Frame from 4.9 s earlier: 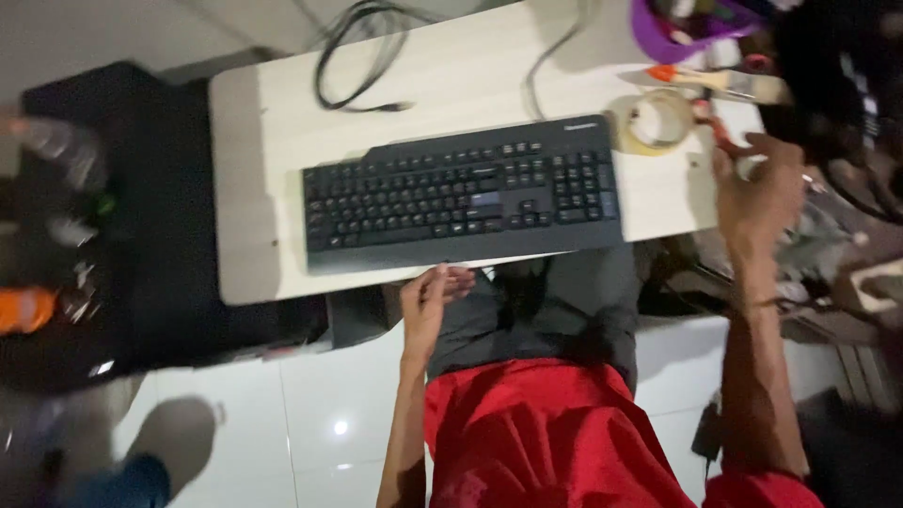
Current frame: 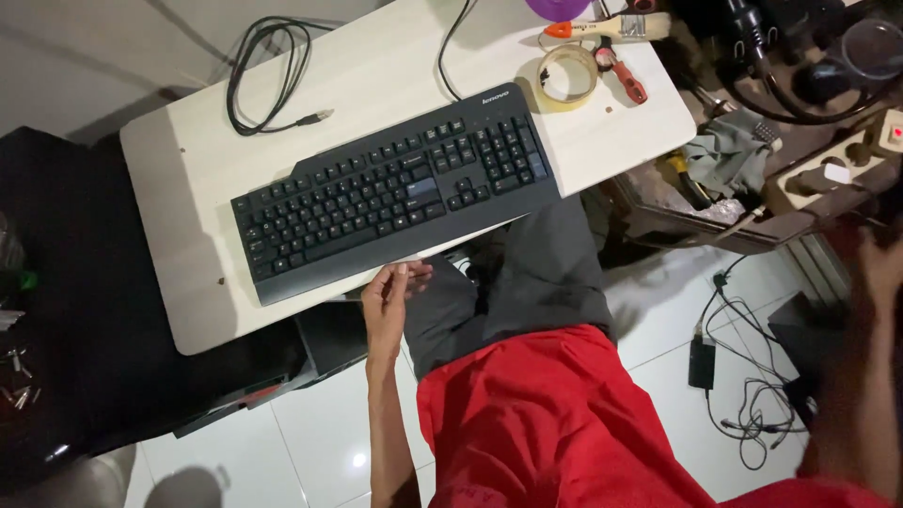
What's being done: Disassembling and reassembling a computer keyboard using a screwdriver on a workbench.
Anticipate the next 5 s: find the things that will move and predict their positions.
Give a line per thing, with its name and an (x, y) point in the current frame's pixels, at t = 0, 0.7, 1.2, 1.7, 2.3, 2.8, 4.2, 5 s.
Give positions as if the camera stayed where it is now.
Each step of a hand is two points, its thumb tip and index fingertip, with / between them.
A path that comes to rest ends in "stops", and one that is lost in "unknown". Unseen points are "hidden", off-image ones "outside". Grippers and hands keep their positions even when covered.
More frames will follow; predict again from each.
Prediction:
black wired keyboard: (395, 195) (395, 195) (395, 195) (397, 197) (401, 197) (405, 199) (403, 248) (379, 248)
left hand: (401, 263)/(421, 263) (410, 266)/(428, 266) (275, 276)/(293, 264) (260, 232)/(243, 241) (240, 239)/(239, 243) (217, 250)/(224, 252) (242, 329)/(234, 306) (382, 284)/(378, 275)
right hand: (845, 212)/(890, 205) (598, 330)/(599, 320) (575, 194)/(588, 223) (519, 157)/(543, 126) (530, 157)/(549, 116) (566, 131)/(561, 108) (613, 171)/(561, 190) (560, 118)/(570, 91)

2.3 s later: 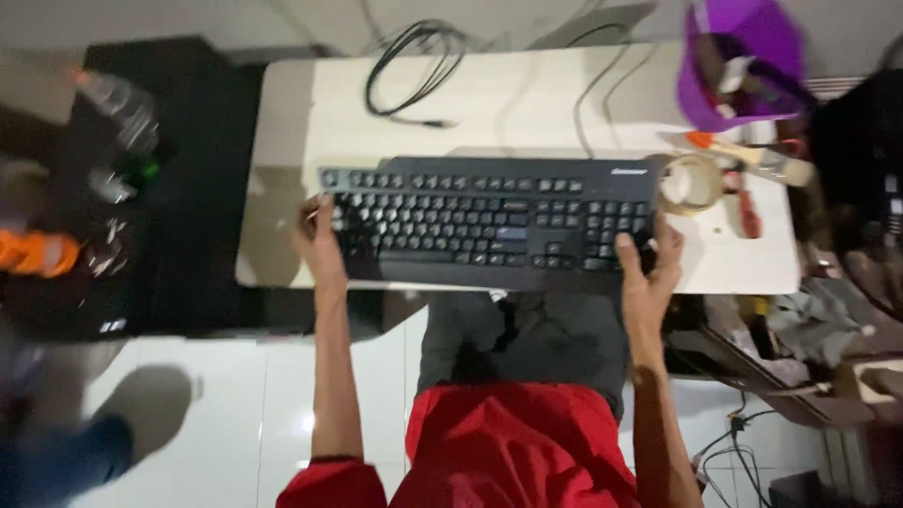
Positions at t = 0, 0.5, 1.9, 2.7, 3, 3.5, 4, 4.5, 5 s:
black wired keyboard: (487, 223) (493, 228) (477, 274) (441, 256) (437, 256) (421, 234) (406, 232) (481, 247) (505, 253)
red-handled screwdriver: (746, 209) (746, 209) (746, 209) (746, 209) (746, 209) (746, 209) (755, 203) (763, 194) (607, 255)
roll of clear yellowish tape: (690, 183) (690, 183) (690, 183) (699, 183) (693, 177) (694, 211) (702, 224) stops
left hand: (327, 198)/(324, 200) (310, 203)/(311, 205) (306, 285)/(301, 257) (429, 290)/(429, 280) (418, 292)/(419, 291) (398, 286)/(400, 299) (356, 251)/(373, 251) (404, 248)/(434, 267) (421, 283)/(447, 295)
right hand: (623, 238)/(659, 209) (671, 230)/(675, 207) (707, 290)/(646, 284) (669, 215)/(692, 196) (680, 206)/(681, 198) (680, 243)/(678, 236) (747, 211)/(752, 204) (774, 217)/(764, 196) (590, 250)/(594, 264)

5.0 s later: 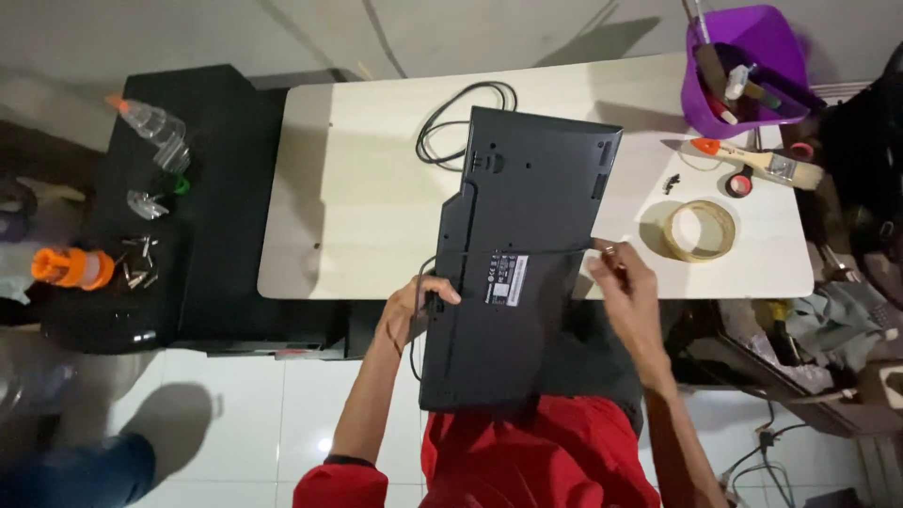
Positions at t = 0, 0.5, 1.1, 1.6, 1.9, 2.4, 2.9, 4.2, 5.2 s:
black wired keyboard: (514, 262) (519, 288) (519, 291) (523, 293) (522, 293) (521, 293) (528, 297) (528, 315) (546, 315)
red-handled screwdriver: (611, 260) (603, 274) (604, 280) (608, 281) (605, 281) (604, 281) (603, 284) (589, 295) (599, 295)
left hand: (432, 293)/(458, 305) (467, 330)/(472, 321) (459, 197)/(474, 172) (483, 170)/(486, 141) (480, 168)/(481, 139) (479, 159)/(479, 140) (513, 158)/(510, 135) (544, 168)/(547, 140) (566, 165)/(571, 147)
right hand: (593, 255)/(598, 268) (589, 260)/(592, 292) (579, 267)/(598, 298) (583, 265)/(603, 299) (582, 265)/(600, 296) (581, 265)/(594, 297) (586, 270)/(592, 295) (575, 284)/(584, 312) (591, 286)/(579, 296)

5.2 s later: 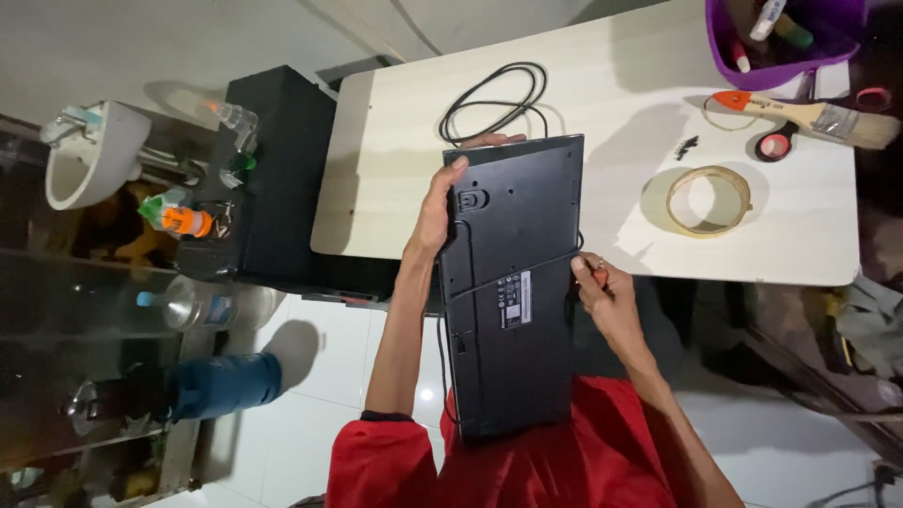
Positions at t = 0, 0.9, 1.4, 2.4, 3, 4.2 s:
black wired keyboard: (514, 286) (504, 264) (490, 260) (474, 249) stops
red-handled screwdriver: (600, 274) (710, 142) (702, 142) (635, 174) (561, 210) (513, 190)
small black screw: hidden hidden hidden hidden (523, 203) (502, 184)
left hand: (476, 142)/(497, 124) (471, 137)/(505, 115) (468, 126)/(487, 109) (522, 194)/(530, 185) (519, 210)/(529, 207) (496, 183)/(507, 182)
right hand: (578, 263)/(565, 273) (698, 153)/(702, 142) (695, 144)/(691, 140) (588, 180)/(592, 167) (526, 210)/(525, 196) (511, 190)/(500, 174)

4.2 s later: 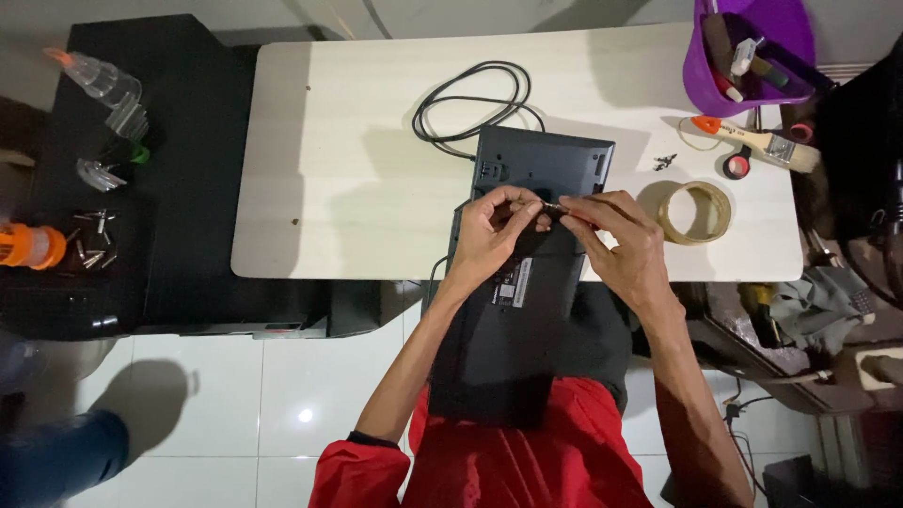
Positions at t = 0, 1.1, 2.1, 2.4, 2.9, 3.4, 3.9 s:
red-handled screwdriver: (573, 213) (571, 206) (539, 174) (534, 173) (536, 181) stops
left hand: (538, 203)/(547, 202) (534, 203)/(536, 198) (524, 179)/(527, 175) (525, 184)/(524, 175) (515, 179)/(502, 131) (519, 190)/(517, 177) (507, 191)/(506, 177)
right hand: (566, 213)/(561, 196) (558, 207)/(553, 198) (542, 183)/(529, 171) (546, 195)/(526, 175) (558, 177)/(553, 184) (563, 188)/(551, 183) (553, 183)/(546, 182)

